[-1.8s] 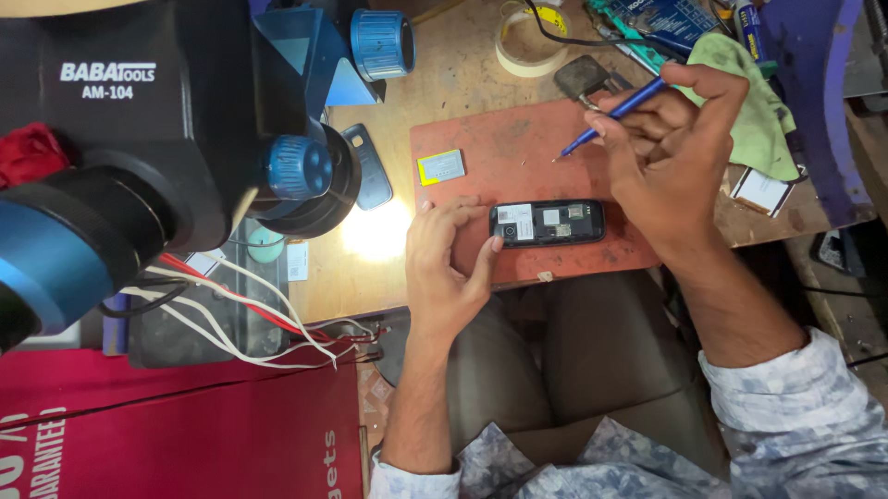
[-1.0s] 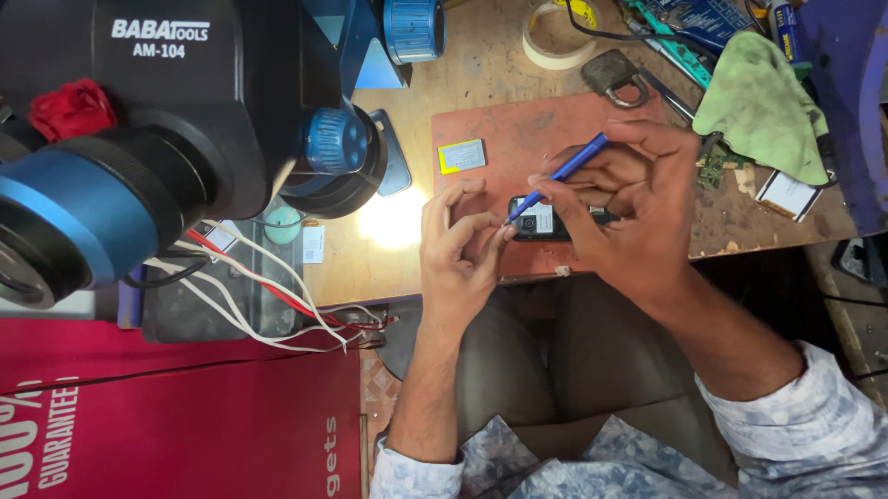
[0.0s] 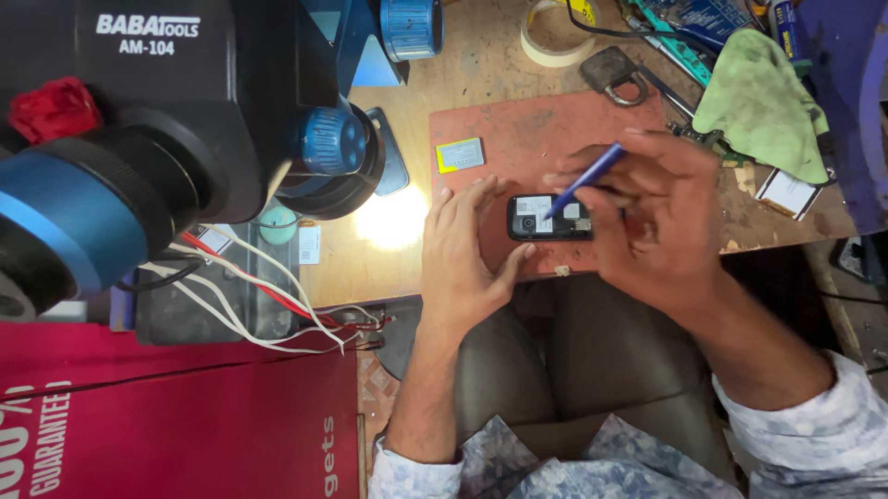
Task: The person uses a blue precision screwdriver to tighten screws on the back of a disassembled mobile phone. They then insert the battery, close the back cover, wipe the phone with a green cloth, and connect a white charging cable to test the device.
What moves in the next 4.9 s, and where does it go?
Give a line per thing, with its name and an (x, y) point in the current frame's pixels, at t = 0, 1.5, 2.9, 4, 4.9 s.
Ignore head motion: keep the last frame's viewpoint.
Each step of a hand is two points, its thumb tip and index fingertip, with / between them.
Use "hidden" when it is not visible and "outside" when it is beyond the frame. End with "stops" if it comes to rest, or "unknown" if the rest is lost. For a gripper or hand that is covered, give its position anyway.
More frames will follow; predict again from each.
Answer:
blue precision screwdriver: (584, 180) (685, 183) (641, 204) (666, 184) (665, 195)
left hand: (531, 248)/(491, 176) (537, 240)/(526, 195) stops
right hand: (587, 196)/(632, 141) (683, 195)/(745, 143) (637, 211)/(676, 178) (643, 197)/(724, 148) (649, 200)/(718, 162)

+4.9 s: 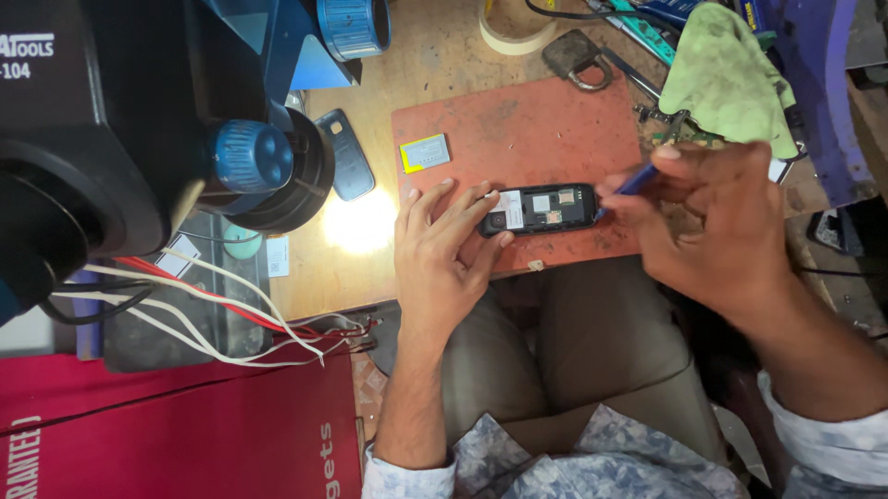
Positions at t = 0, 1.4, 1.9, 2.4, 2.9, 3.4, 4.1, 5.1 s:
blue precision screwdriver: (629, 187) (636, 189) (688, 178) (739, 167) (760, 156) (630, 115) (622, 141) (552, 203)
left hand: (506, 237)/(490, 194) (506, 240)/(490, 197) (506, 239)/(490, 196) (503, 220)/(488, 186) (517, 237)/(495, 195) (510, 241)/(493, 201) (494, 228)/(479, 192) (491, 237)/(484, 226)
right hand: (614, 193)/(678, 150) (611, 198)/(690, 141) (663, 188)/(770, 145) (706, 179)/(851, 140) (728, 167)/(854, 129) (621, 123)/(689, 89) (610, 155)/(702, 113) (548, 219)/(619, 188)

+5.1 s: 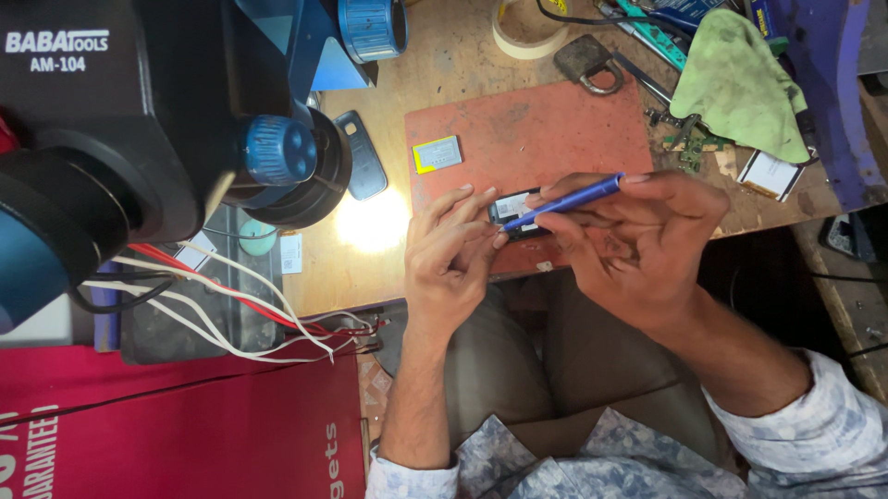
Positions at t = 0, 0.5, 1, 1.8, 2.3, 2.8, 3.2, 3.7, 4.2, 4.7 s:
blue precision screwdriver: (562, 204) (552, 209) (544, 217) (540, 221) (612, 162) (668, 127) (663, 130) (662, 130) (657, 132) (647, 132)
left hand: (500, 238)/(494, 227) (501, 240)/(496, 228) (502, 242)/(496, 226) (503, 243)/(499, 229) (524, 256)/(494, 202) (513, 247)/(490, 200) stops
right hand: (558, 220)/(629, 189) (553, 232)/(615, 186) (544, 237)/(594, 198) (545, 237)/(577, 188) (614, 179)/(678, 128) (665, 137)/(738, 79) (658, 143)/(725, 85) (656, 144)/(724, 85) (653, 146)/(713, 89) (643, 144)/(700, 85)

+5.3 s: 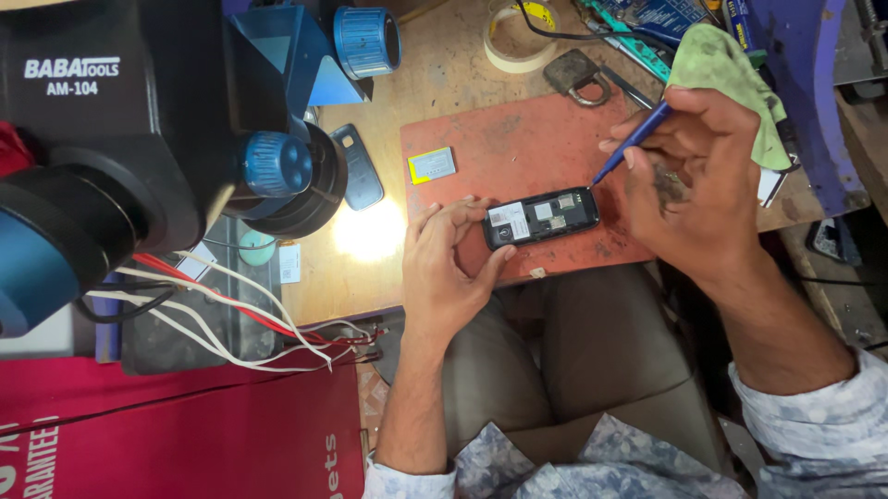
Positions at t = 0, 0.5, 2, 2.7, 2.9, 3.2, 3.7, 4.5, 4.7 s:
blue precision screwdriver: (630, 143) (625, 143) (637, 47) (660, 42) (659, 46) (651, 61) (640, 75) (628, 94) (644, 76)
left hand: (509, 249)/(478, 215) (508, 249)/(479, 216) (564, 134)/(578, 115) (571, 136)/(572, 120) (575, 146)/(564, 134) (581, 152)/(560, 136) (581, 152)/(558, 138) (589, 168)/(564, 141) (583, 176)/(566, 135)
right hand: (631, 153)/(680, 95) (624, 154)/(671, 107) (639, 71)/outside (654, 70)/outside (657, 73)/outside (651, 82)/outside (642, 96)/(718, 11) (633, 108)/(693, 39) (650, 97)/(712, 22)

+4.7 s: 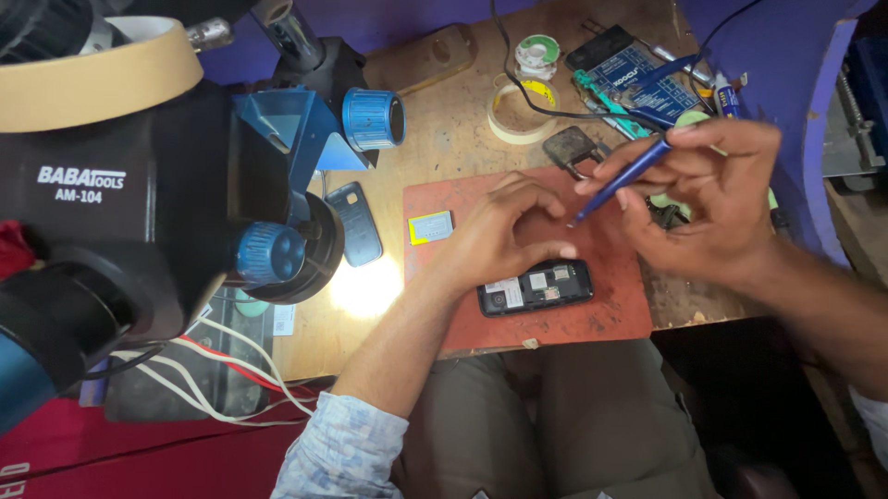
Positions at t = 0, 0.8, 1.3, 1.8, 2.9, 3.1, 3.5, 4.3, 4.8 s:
blue precision screwdriver: (620, 180) (605, 207) (595, 210) (586, 221) (588, 215) (598, 213) (582, 217) (619, 189) (636, 172)
left hand: (569, 255)/(554, 215) (559, 272)/(559, 263) (560, 272)/(558, 262) (557, 272)/(558, 260) (561, 271)/(559, 261) (560, 271)/(560, 262) (562, 269)/(560, 258) (501, 205)/(511, 197) (513, 227)/(512, 222)
right hand: (628, 195)/(677, 144) (613, 221)/(640, 162) (602, 226)/(621, 167) (585, 236)/(605, 192) (588, 238)/(618, 193) (583, 230)/(632, 182) (580, 250)/(608, 197) (614, 202)/(676, 141) (630, 191)/(695, 116)

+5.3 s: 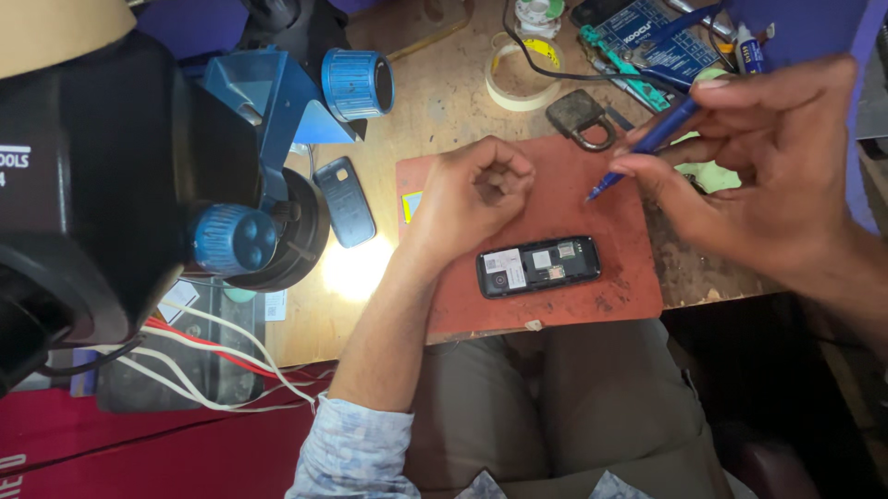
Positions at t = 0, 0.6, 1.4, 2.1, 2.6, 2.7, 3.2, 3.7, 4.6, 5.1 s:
blue precision screwdriver: (642, 147) (639, 163) (620, 204) (607, 213) (601, 214) (597, 212) (646, 158) (645, 187) (566, 261) (563, 264)
black mobile phone with open back: (538, 266) (538, 266) (538, 266) (538, 266) (538, 266) (538, 266) (538, 266) (577, 241) (564, 247) (564, 248)
left hand: (528, 185)/(526, 171) (550, 209)/(553, 172) (571, 231)/(554, 187) (563, 231)/(551, 185) (559, 227)/(549, 181) (561, 221)/(549, 180) (564, 273)/(545, 216) (581, 282)/(585, 204) (539, 249)/(544, 233) (537, 248)/(545, 232)
right hand: (638, 172)/(724, 89) (627, 187)/(720, 116) (600, 222)/(691, 167) (603, 243)/(641, 186) (593, 243)/(630, 194) (593, 241)/(619, 190) (644, 172)/(715, 96) (642, 204)/(743, 134) (588, 278)/(590, 228) (587, 284)/(580, 236)

